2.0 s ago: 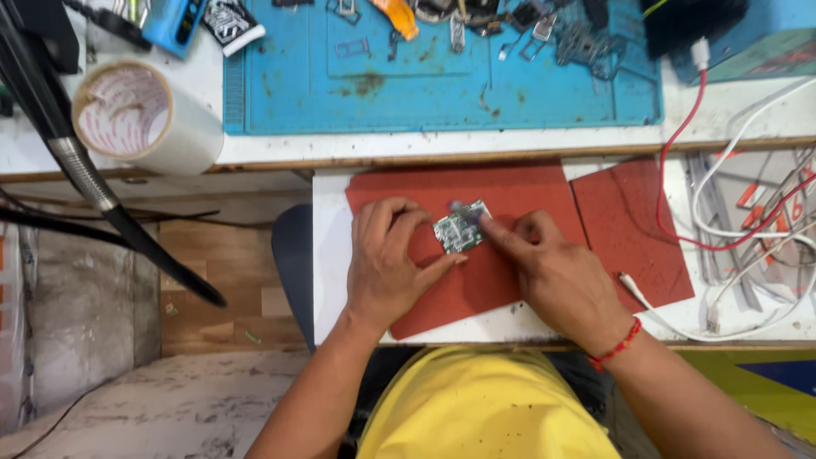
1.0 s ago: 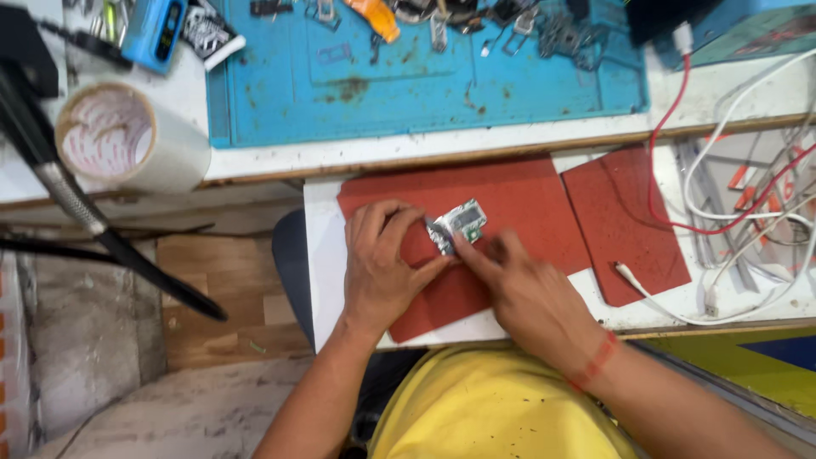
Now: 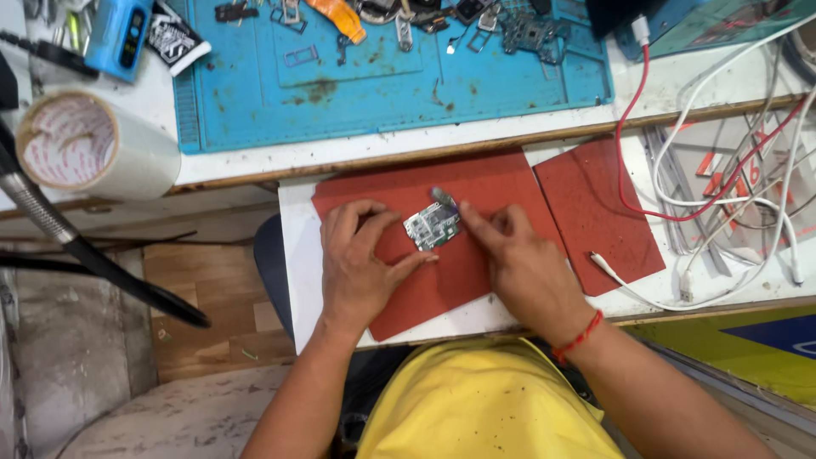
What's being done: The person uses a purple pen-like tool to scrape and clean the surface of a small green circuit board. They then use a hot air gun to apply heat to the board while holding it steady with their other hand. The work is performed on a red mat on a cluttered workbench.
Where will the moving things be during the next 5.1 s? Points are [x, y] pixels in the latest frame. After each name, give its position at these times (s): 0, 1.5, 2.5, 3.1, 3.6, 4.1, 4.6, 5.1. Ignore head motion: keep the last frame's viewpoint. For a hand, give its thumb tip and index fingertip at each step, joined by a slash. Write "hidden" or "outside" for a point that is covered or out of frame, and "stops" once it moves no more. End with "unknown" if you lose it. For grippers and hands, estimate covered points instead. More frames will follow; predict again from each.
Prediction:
purple toothbrush: [472, 219] [442, 285] [417, 260] [406, 247] [393, 239] [405, 253] [416, 263] [407, 256]
left hand: [431, 260]/[396, 218] [430, 320]/[442, 285] [403, 287]/[410, 266] [402, 276]/[400, 256] [390, 269]/[389, 251] [399, 279]/[405, 267] [406, 289]/[411, 267] [399, 284]/[402, 271]
right hand: [496, 248]/[462, 202] [486, 256]/[453, 243] [463, 224]/[456, 192] [463, 239]/[447, 194] [458, 238]/[457, 197] [459, 236]/[456, 193] [460, 227]/[450, 191] [459, 232]/[449, 191]

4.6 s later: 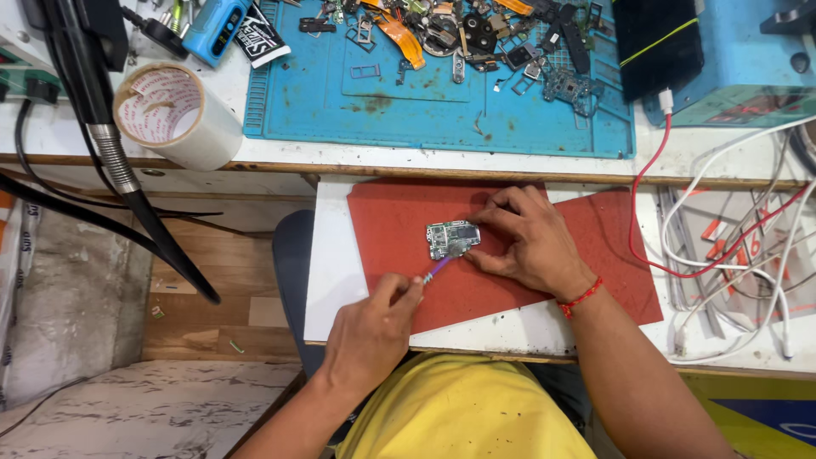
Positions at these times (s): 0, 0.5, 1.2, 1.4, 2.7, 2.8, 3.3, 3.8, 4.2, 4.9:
purple toothbrush: [426, 278] [419, 270] [407, 262] [421, 280] [428, 274] [408, 258] [404, 259] [417, 273] [412, 263] [409, 260]
left hand: [412, 300]/[420, 281] [406, 294]/[411, 283] [390, 287]/[402, 274] [402, 301]/[414, 283] [410, 296]/[420, 275] [392, 285]/[403, 265] [394, 286]/[400, 270] [395, 300]/[410, 278] [404, 288]/[408, 271] [395, 290]/[403, 267]

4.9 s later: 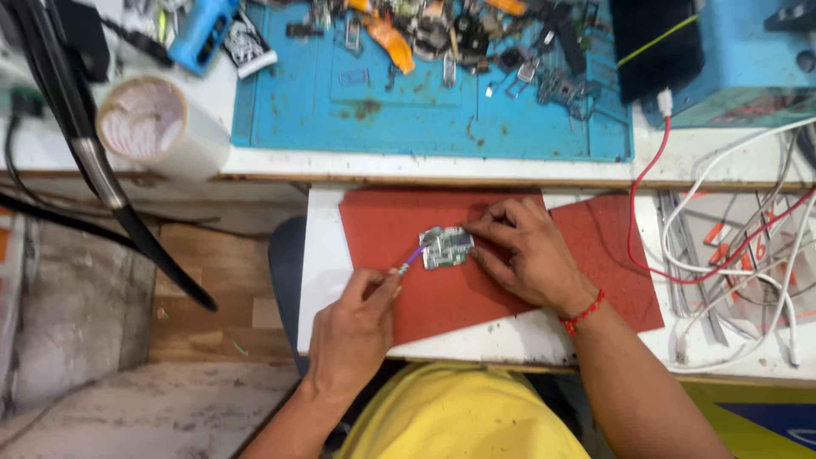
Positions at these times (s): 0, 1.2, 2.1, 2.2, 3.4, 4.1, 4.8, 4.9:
purple toothbrush: [403, 269] [419, 286] [418, 282] [391, 261] [414, 278] [414, 281] [411, 278] [396, 261]
left hand: [390, 299]/[397, 276] [398, 312]/[411, 290] [398, 307]/[410, 289] [384, 285]/[385, 271] [395, 303]/[410, 286] [397, 302]/[406, 284] [387, 305]/[401, 282] [382, 289]/[391, 267]

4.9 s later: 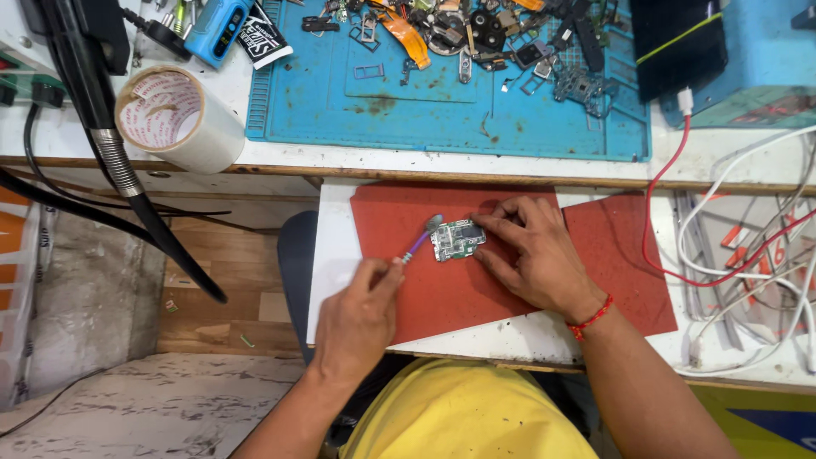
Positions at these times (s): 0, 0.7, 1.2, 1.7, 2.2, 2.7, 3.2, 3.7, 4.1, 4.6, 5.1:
purple toothbrush: [405, 258] [412, 263] [429, 278] [424, 277] [411, 267] [410, 265] [411, 273] [424, 273] [413, 269] [424, 286] [418, 277]
left hand: [391, 286]/[400, 264] [398, 288]/[407, 270] [405, 303]/[421, 282] [400, 304]/[415, 283] [400, 292]/[405, 278] [392, 293]/[402, 270] [401, 296]/[406, 279] [406, 295]/[418, 276] [400, 294]/[407, 277] [400, 309]/[415, 286] [392, 301]/[411, 279]

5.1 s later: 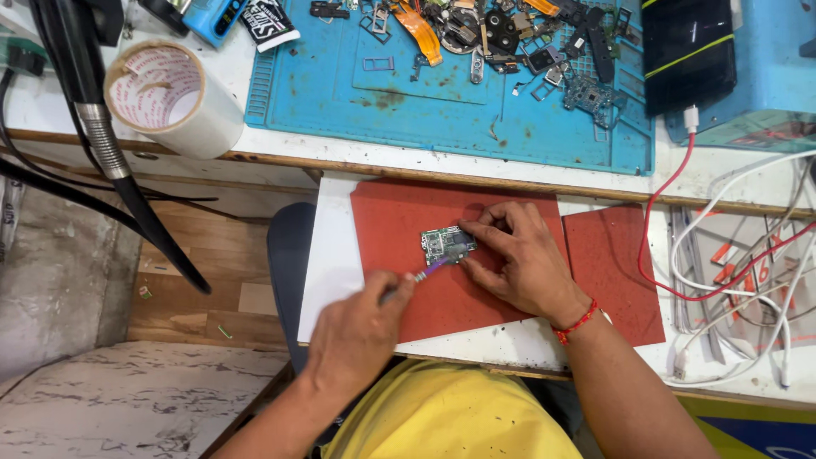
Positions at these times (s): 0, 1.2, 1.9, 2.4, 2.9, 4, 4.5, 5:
purple toothbrush: [420, 277] [402, 270] [410, 274] [421, 286] [418, 284] [404, 274] [414, 283] [418, 285]
left hand: [392, 299]/[412, 278] [384, 296]/[396, 274] [387, 301]/[402, 280] [395, 308]/[413, 288] [390, 306]/[409, 286] [378, 302]/[396, 277] [387, 305]/[403, 284] [390, 308]/[407, 286]

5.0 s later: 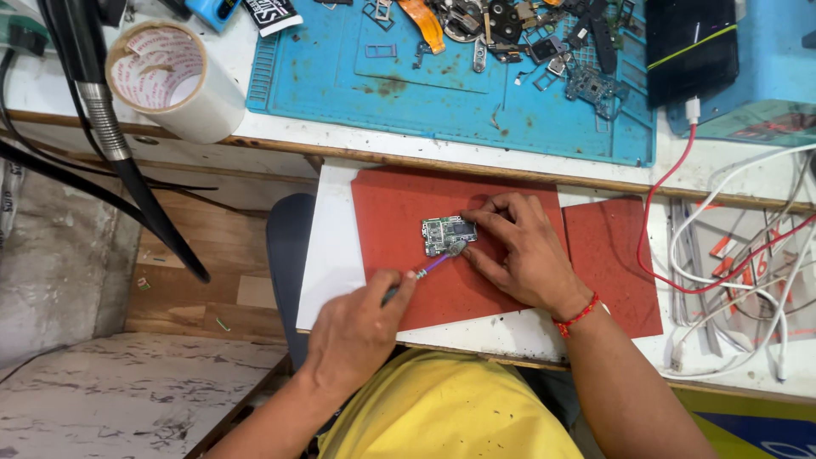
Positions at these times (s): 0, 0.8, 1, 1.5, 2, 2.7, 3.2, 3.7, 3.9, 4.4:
purple toothbrush: [421, 273] [398, 251] [398, 252] [396, 249] [399, 250] [410, 259] [489, 283] [492, 279] [472, 261] [466, 265]
left hand: [392, 295]/[409, 274] [375, 275]/[388, 254] [376, 276]/[390, 257] [374, 279]/[386, 256] [376, 278]/[388, 255] [382, 286]/[401, 261] [466, 307]/[478, 302] [444, 256]/[428, 215] [444, 256]/[425, 214] [442, 260]/[416, 200]
right hand: [470, 253]/[467, 215] [471, 252]/[468, 214] [470, 253]/[467, 215] [472, 252]/[468, 213] [473, 252]/[469, 213] [476, 253]/[472, 214] [469, 290]/[450, 285] [507, 310]/[486, 254] [502, 307]/[465, 244] [497, 301]/[455, 246]

